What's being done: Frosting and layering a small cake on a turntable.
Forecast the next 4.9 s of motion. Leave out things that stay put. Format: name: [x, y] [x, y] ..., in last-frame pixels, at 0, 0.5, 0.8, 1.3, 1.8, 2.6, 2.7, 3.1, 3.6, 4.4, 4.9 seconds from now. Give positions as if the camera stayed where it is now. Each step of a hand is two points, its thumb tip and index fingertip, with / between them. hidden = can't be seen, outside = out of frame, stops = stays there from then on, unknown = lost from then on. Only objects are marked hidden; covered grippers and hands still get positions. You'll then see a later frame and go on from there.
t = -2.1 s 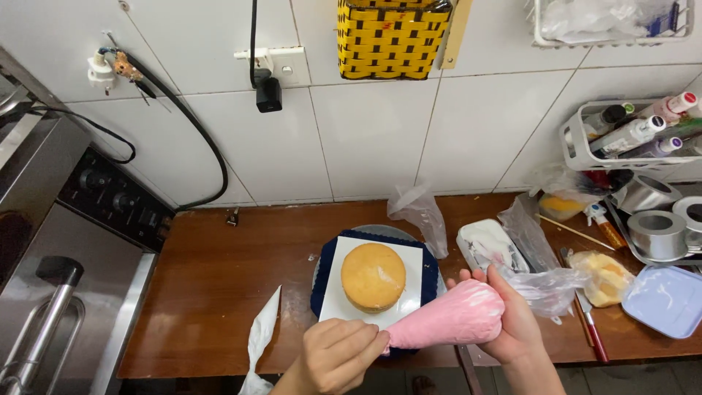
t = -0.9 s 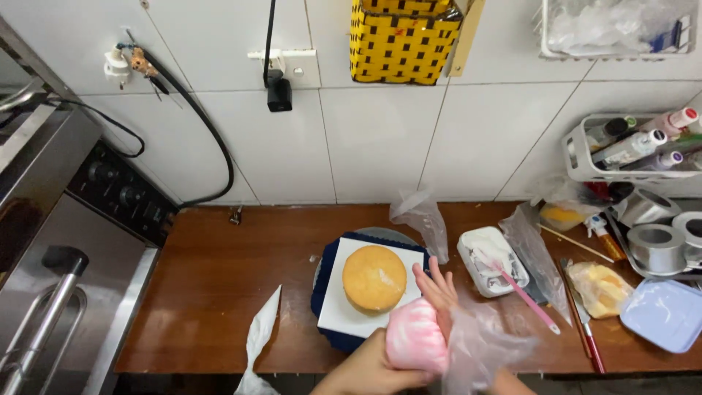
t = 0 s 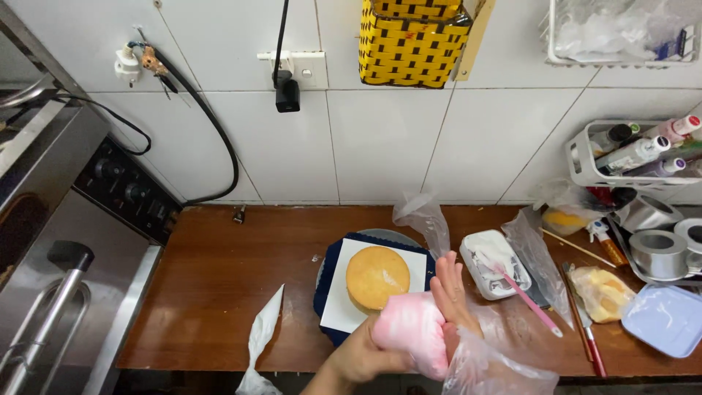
piping bag of pink frosting: [415, 331] [409, 308] [426, 322] [407, 322] [411, 331] [411, 331] [412, 325] [424, 317] [424, 320] [430, 327] [424, 332]
left hand: [409, 368]/[425, 331] [397, 336]/[417, 292] [407, 347]/[408, 338] [389, 341]/[404, 335] [371, 338]/[416, 307] [392, 359]/[415, 330] [383, 358]/[417, 305] [377, 328]/[394, 321] [396, 322]/[418, 319] [434, 372]/[431, 311] [428, 364]/[427, 321]
right hand: [443, 324]/[428, 278] [438, 290]/[426, 248] [462, 274]/[417, 272] [421, 294]/[412, 267] [439, 313]/[415, 273] [441, 322]/[421, 282] [433, 322]/[430, 278] [481, 302]/[431, 283] [432, 304]/[432, 261] [435, 316]/[428, 267] [448, 311]/[422, 277]

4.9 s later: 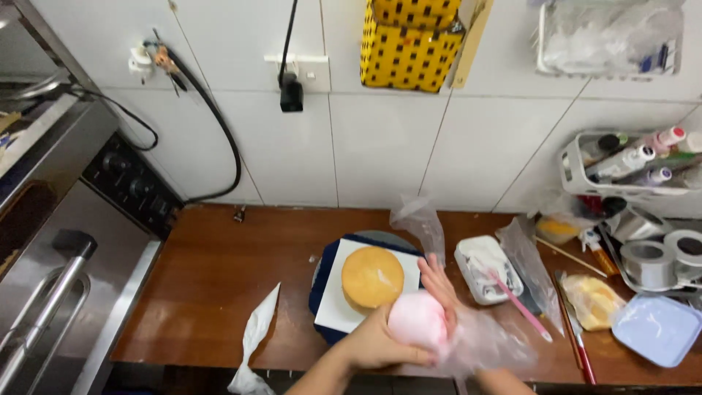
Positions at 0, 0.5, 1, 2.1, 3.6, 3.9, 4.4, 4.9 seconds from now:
piping bag of pink frosting: [420, 323] [425, 316] [435, 306] [417, 324] [439, 304] [421, 317] [413, 317] [419, 295]
left hand: [423, 353]/[424, 312] [424, 356]/[430, 319] [382, 304]/[381, 300] [415, 361]/[413, 306] [392, 335]/[386, 324] [428, 356]/[424, 321] [420, 347]/[420, 321] [394, 312]/[390, 316]
right hand: [445, 303]/[420, 270] [434, 292]/[414, 265] [478, 283]/[443, 280] [420, 305]/[424, 270] [478, 276]/[457, 276] [445, 296]/[421, 267] [435, 295]/[411, 264] [443, 274]/[428, 279]

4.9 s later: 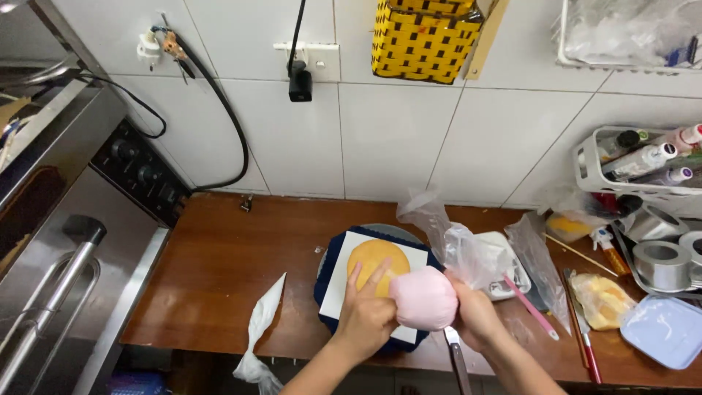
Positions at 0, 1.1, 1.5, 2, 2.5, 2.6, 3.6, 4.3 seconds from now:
piping bag of pink frosting: [426, 298] [423, 292] [418, 282] [439, 293] [422, 317] [424, 317] [449, 325] [440, 327]
left hand: [400, 315]/[395, 318] [406, 304]/[407, 269] [389, 300]/[405, 278] [403, 334]/[396, 323] [423, 354]/[426, 320] [413, 343]/[419, 333] [450, 359]/[447, 321] [435, 344]/[440, 339]
right hand: [450, 277]/[435, 282] [447, 290]/[436, 268] [435, 294]/[433, 283] [476, 263]/[442, 262] [449, 296]/[419, 266] [460, 295]/[428, 265] [483, 302]/[450, 282] [477, 314]/[461, 313]

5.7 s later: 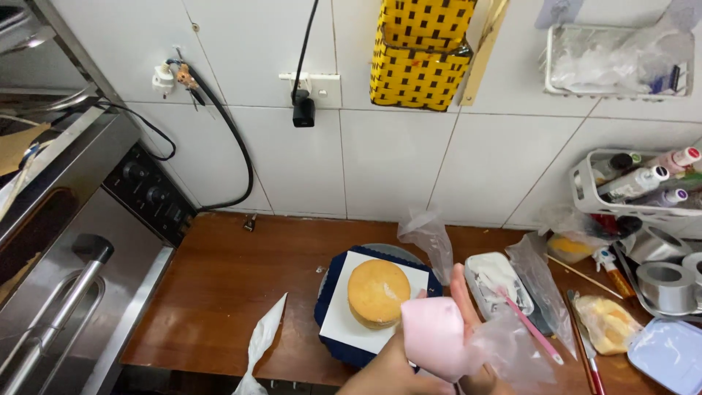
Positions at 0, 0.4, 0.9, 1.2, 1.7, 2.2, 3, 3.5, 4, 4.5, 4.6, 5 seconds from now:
piping bag of pink frosting: [435, 336] [432, 328] [434, 333] [437, 332] [429, 335] [444, 320] [429, 320] [431, 313] [426, 314] [426, 310] stops
left hand: [442, 374]/[424, 303] [401, 325]/[436, 318] [421, 352]/[437, 337] [446, 379]/[443, 315] [438, 374]/[446, 328] [456, 390]/[453, 333] [441, 357]/[441, 319] [426, 350]/[418, 295] [385, 330]/[395, 302] [389, 318]/[400, 303] [399, 333]/[407, 296] [402, 313]/[407, 316]
right hand: [449, 371]/[435, 325] [456, 394]/[441, 336] outside/[435, 358] unknown

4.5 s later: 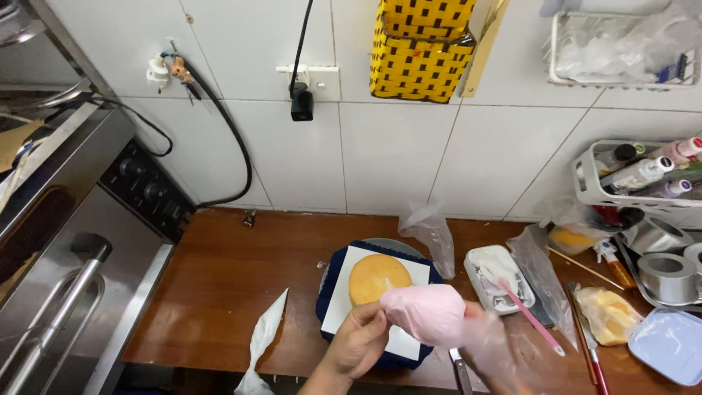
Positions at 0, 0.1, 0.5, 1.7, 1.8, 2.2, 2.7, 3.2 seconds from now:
piping bag of pink frosting: [428, 313] [428, 314] [424, 308] [413, 325] [414, 332] [409, 328] [421, 345] [466, 315]
left hand: [392, 323]/[402, 308] [402, 338]/[409, 300] [404, 317]/[409, 320] [396, 342]/[414, 322] [420, 368]/[423, 329] [420, 359]/[412, 306] [432, 390]/[438, 350] [374, 334]/[355, 295]
right hand: [450, 327]/[447, 315] [447, 331]/[444, 317] [426, 297]/[414, 298] [425, 332]/[421, 289] [427, 333]/[418, 288] [434, 332]/[417, 282] [440, 330]/[412, 294] [517, 299]/[483, 297]

